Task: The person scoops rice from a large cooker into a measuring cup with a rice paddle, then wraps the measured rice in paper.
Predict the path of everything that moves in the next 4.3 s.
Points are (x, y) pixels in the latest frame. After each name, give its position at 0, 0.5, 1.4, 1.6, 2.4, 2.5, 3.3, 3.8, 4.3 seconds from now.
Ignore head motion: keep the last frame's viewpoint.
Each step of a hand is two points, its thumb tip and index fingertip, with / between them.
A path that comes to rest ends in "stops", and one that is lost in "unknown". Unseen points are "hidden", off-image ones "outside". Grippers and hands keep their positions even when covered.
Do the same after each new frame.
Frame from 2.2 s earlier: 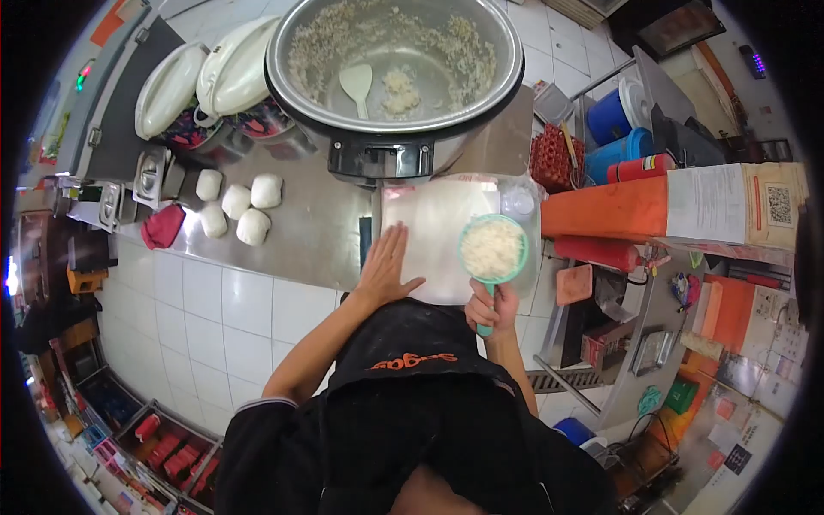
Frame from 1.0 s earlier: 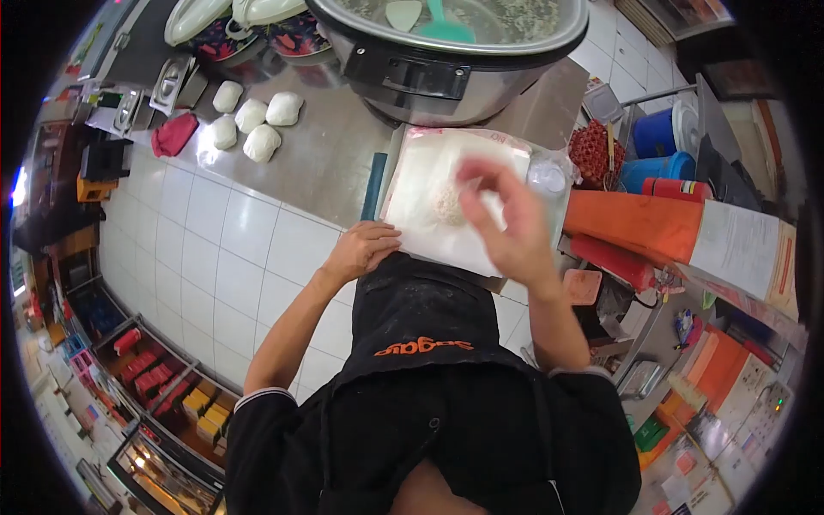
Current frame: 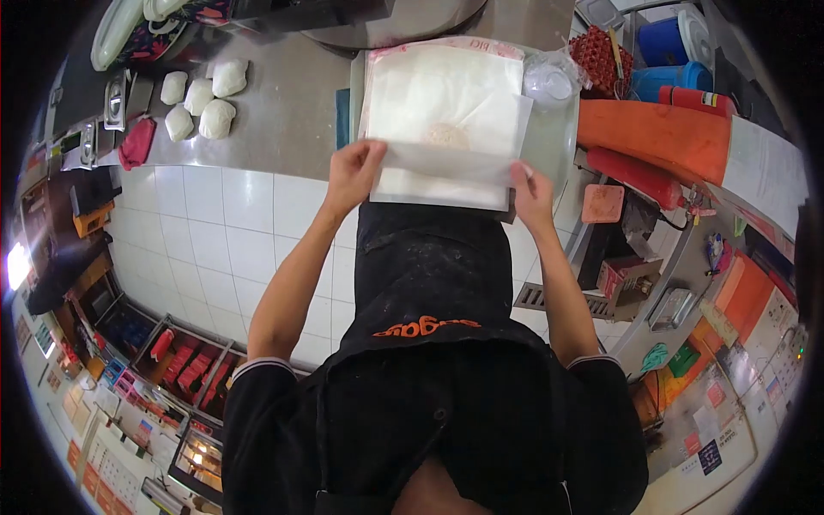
white wrapping paper sheet: (445, 152) (449, 147) (451, 154) (450, 157) (435, 142) (436, 146) (439, 144) (435, 181) (401, 165)
left hand: (383, 150)/(387, 148) (406, 155)/(402, 144) (426, 189)/(434, 175) (427, 182)/(433, 164) (413, 129)/(413, 114) (411, 137)/(406, 125) (409, 142)/(415, 138) (409, 171)/(405, 152) (363, 140)/(379, 136)
right hand: (509, 169)/(502, 171) (483, 109)/(500, 99) (446, 168)/(443, 139) (452, 178)/(449, 153) (475, 149)/(480, 138) (473, 155)/(478, 146) (477, 151)/(472, 142) (463, 183)/(441, 162) (417, 174)/(412, 146)

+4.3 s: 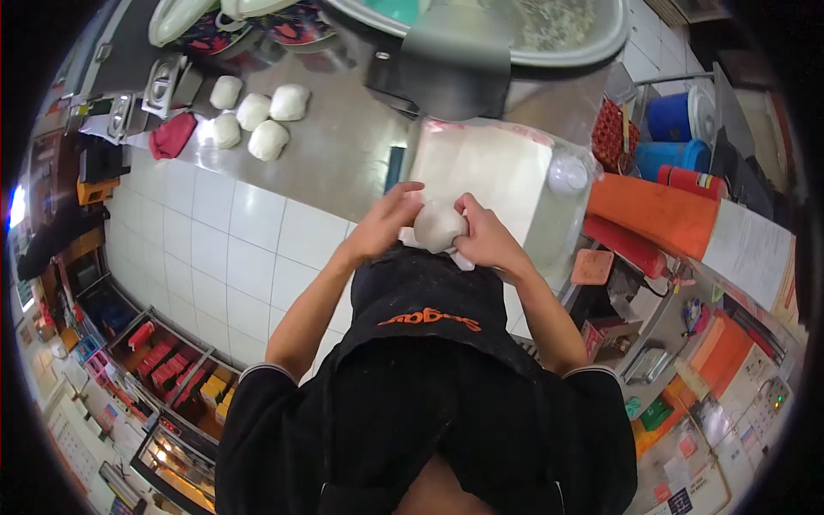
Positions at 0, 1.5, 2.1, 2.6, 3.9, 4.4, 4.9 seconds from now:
teal measuring cup: (391, 9) (391, 9) (412, 26) hidden (488, 3) (527, 62) (493, 40)
white rice paddle: hidden hidden hidden outside (240, 115) (255, 52) (211, 109)
white wrapping paper sheet: (439, 227) (210, 123) stops
left hand: (420, 204)/(430, 201) (189, 135)/(189, 132) (195, 214)/(193, 208) outside (238, 136)/(260, 136) (247, 60)/(277, 61) (229, 130)/(243, 140)
right hand: (457, 241)/(456, 215) outside outside unknown

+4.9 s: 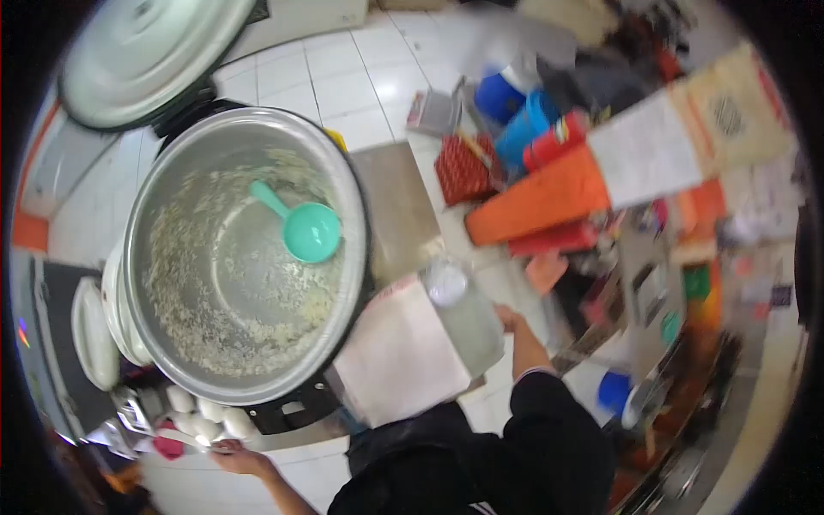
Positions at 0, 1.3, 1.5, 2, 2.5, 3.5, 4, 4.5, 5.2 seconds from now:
white rice paddle: (187, 439) (490, 398) (476, 408) (476, 407) (369, 447) (466, 379) (455, 237) (413, 166) (375, 126)
white wrapping paper sheet: (388, 386) (388, 386) (388, 386) (518, 397) (561, 432) (568, 263) (474, 171) (386, 106) (345, 71)
left hand: (211, 447)/(224, 447) (498, 406)/(499, 410) (486, 412)/(488, 416) (488, 417)/(488, 425) (384, 458)/(380, 462) (485, 379)/(477, 379) (460, 249)/(459, 258) (404, 151)/(409, 160) (359, 106)/(381, 109)
right hand: (487, 297)/(485, 301) (512, 354)/(517, 352) (511, 345)/(518, 342) (525, 399)/(524, 392) (542, 396)/(539, 389) (545, 243)/(540, 245) (474, 123)/(475, 134) (369, 105)/(375, 112) (335, 76)/(342, 78)

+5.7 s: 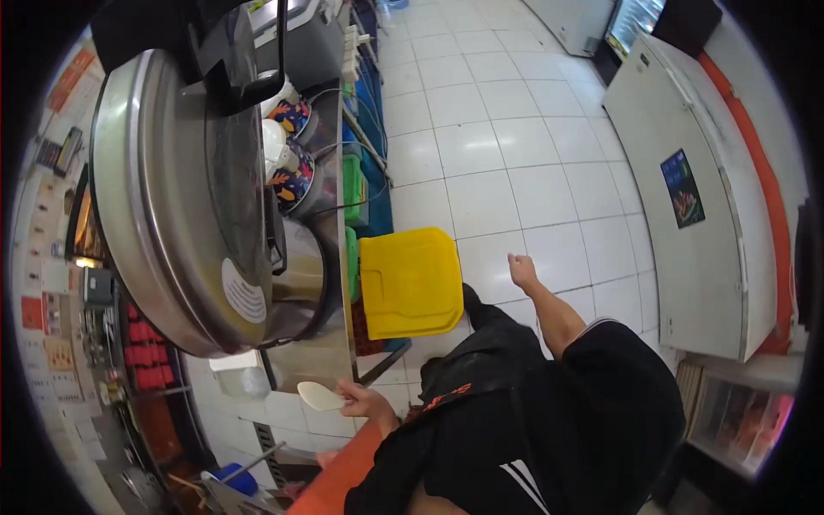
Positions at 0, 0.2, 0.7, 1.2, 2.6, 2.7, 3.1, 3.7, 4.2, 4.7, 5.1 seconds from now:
teal measuring cup: (247, 306) (247, 306) (247, 306) (247, 306) (247, 306) (247, 306) (247, 306) (247, 306) (247, 306) (240, 268) (229, 291)
white rice paddle: (323, 397) (334, 406) (376, 499) (316, 476) (168, 417) (164, 401) (138, 317) (157, 259) (208, 210) (189, 180) (187, 176)
white wrapping paper sheet: (512, 259) (503, 244) (418, 304) hidden hidden hidden hidden hidden hidden hidden hidden
left hand: (342, 379)/(348, 388) (350, 391)/(357, 400) (393, 495)/(404, 493) (337, 485)/(340, 473) (173, 421)/(178, 421) (169, 407)/(175, 408) (140, 329)/(144, 331) (157, 275)/(163, 270) (202, 226)/(209, 217) (181, 199)/(193, 195) (182, 198)/(194, 194)
right hand: (506, 255)/(510, 270) (498, 240)/(501, 252) (449, 334)/(455, 336) (370, 428)/(387, 415) (154, 383)/(157, 378) (143, 376)/(146, 372) (156, 339)/(160, 341) (148, 326)/(149, 333) (254, 291)/(262, 290) (241, 286)/(254, 273) (230, 307)/(248, 294)

